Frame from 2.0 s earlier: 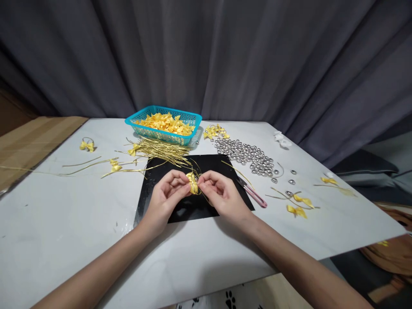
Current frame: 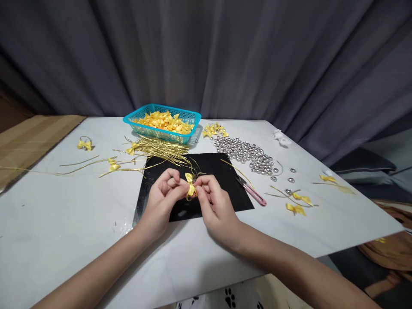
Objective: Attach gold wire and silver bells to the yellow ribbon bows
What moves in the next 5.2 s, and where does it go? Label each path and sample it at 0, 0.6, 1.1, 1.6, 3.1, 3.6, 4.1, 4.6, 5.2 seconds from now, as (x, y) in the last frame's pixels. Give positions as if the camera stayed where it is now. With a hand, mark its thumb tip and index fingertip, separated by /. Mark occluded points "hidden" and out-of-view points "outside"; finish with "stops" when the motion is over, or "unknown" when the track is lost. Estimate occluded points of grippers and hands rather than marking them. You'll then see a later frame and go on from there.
yellow ribbon bow with gold wire and silver bell: (191, 185) (192, 186) (194, 188) (194, 189) (190, 184) (192, 187) (190, 186) (188, 185) (196, 193)
left hand: (191, 183)/(178, 182) (190, 185)/(177, 184) (194, 187)/(180, 186) (195, 187)/(180, 188) (190, 186)/(178, 185) (192, 187)/(175, 188) (190, 186)/(173, 186) (194, 186)/(175, 186) (200, 195)/(182, 193)
right hand: (199, 188)/(196, 190) (199, 191)/(197, 196) (200, 193)/(199, 197) (201, 194)/(198, 194) (198, 189)/(193, 187) (198, 193)/(191, 191) (198, 192)/(191, 189) (195, 188)/(190, 182) (209, 169)/(208, 173)

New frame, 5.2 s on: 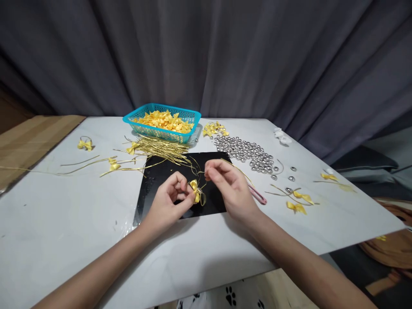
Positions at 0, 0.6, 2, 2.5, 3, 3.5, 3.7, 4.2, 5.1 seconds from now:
yellow ribbon bow with gold wire and silver bell: (196, 191) (196, 189) (188, 191) (190, 192) (189, 192) (189, 189) (189, 187) (192, 184) (192, 180)
left hand: (200, 194)/(182, 192) (197, 192)/(182, 190) (184, 190)/(186, 187) (187, 187)/(187, 188) (184, 186)/(184, 188) (185, 185)/(185, 184) (187, 185)/(186, 185) (191, 181)/(186, 181) (191, 178)/(190, 176)
right hand: (208, 168)/(207, 171) (236, 147)/(242, 148) (187, 202)/(195, 195) (196, 187)/(203, 192) (189, 200)/(196, 198) (207, 171)/(202, 167) (234, 160)/(228, 151) (206, 169)/(202, 163) (191, 182)/(192, 183)

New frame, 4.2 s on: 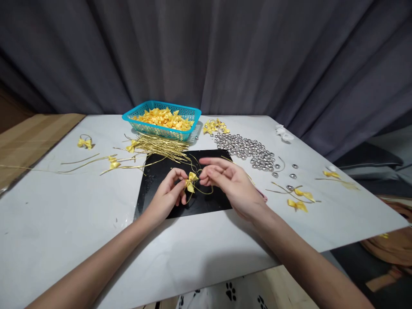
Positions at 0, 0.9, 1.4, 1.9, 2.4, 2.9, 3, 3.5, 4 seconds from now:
yellow ribbon bow with gold wire and silver bell: (191, 182) (191, 178) (192, 176) (187, 177) (184, 174) (185, 177) (185, 177) (193, 184) (185, 184)
left hand: (190, 179)/(185, 179) (190, 176)/(189, 174) (192, 181)/(193, 176) (187, 174)/(186, 176) (184, 170)/(184, 172) (186, 171)/(185, 176) (187, 171)/(184, 177) (192, 183)/(192, 187) (194, 181)/(192, 184)
right hand: (206, 167)/(201, 160) (191, 180)/(191, 180) (188, 182)/(194, 182) (188, 179)/(195, 180) (195, 176)/(197, 181) (191, 181)/(194, 187) (194, 181)/(196, 187) (196, 174)/(199, 180) (188, 182)/(192, 187)

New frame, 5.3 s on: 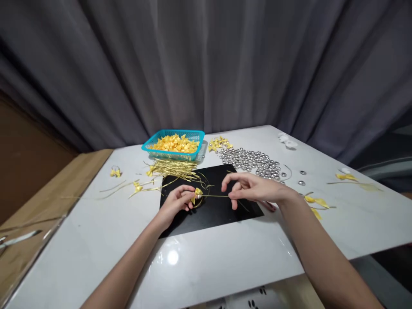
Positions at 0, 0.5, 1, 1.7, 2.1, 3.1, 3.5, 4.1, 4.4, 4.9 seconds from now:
left hand: (198, 192)/(195, 191) (202, 193)/(198, 191) (203, 193)/(200, 194) (201, 193)/(201, 195) (197, 190)/(194, 196) (201, 193)/(197, 197) (199, 193)/(196, 199) (198, 194)/(195, 198) (201, 194)/(195, 197) (205, 200)/(199, 194)
right hand: (227, 195)/(224, 193) (209, 184)/(209, 183) (204, 194)/(207, 192) (207, 187)/(210, 188) (229, 164)/(222, 166) (212, 176)/(212, 186) (202, 191)/(203, 198) stops

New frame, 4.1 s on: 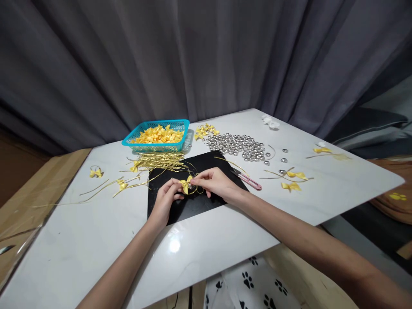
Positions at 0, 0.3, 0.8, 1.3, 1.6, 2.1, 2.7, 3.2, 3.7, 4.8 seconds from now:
left hand: (184, 183)/(182, 187) (187, 183)/(182, 187) (190, 188)/(185, 183) (191, 186)/(187, 181) (191, 185)/(185, 182) (192, 185)/(185, 183) (192, 186)/(189, 186) (186, 182)/(185, 183) (189, 184)/(187, 183) (183, 182)/(181, 182)
right hand: (189, 181)/(190, 186) (188, 182)/(188, 187) (188, 182)/(189, 188) (188, 187)/(191, 187) (190, 186)/(192, 187) (198, 175)/(194, 182) (206, 154)/(199, 154) (186, 186)/(190, 189) (188, 185)/(192, 185) (187, 194)/(188, 190)

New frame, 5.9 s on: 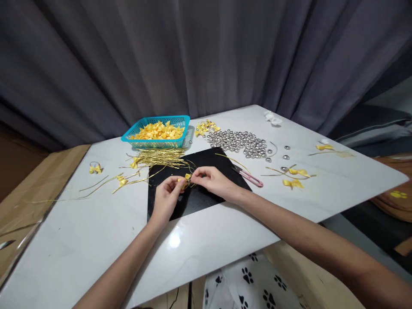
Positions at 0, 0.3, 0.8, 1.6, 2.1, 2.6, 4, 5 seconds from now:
yellow ribbon bow with gold wire and silver bell: (186, 179) (187, 179) (195, 184) (187, 186) (189, 181) (188, 180) (190, 185) (186, 181)
left hand: (188, 179)/(185, 181) (188, 179)/(186, 182) (193, 186)/(194, 189) (191, 186)/(189, 191) (190, 181)/(188, 184) (189, 181)/(187, 183) (190, 188)/(193, 191) (187, 181)/(185, 184)
right hand: (190, 179)/(192, 183) (193, 175)/(196, 181) (193, 177)/(195, 182) (192, 191)/(196, 195) (194, 183)/(196, 188) (195, 188)/(195, 194) (192, 181)/(192, 184) (190, 186)/(190, 191)

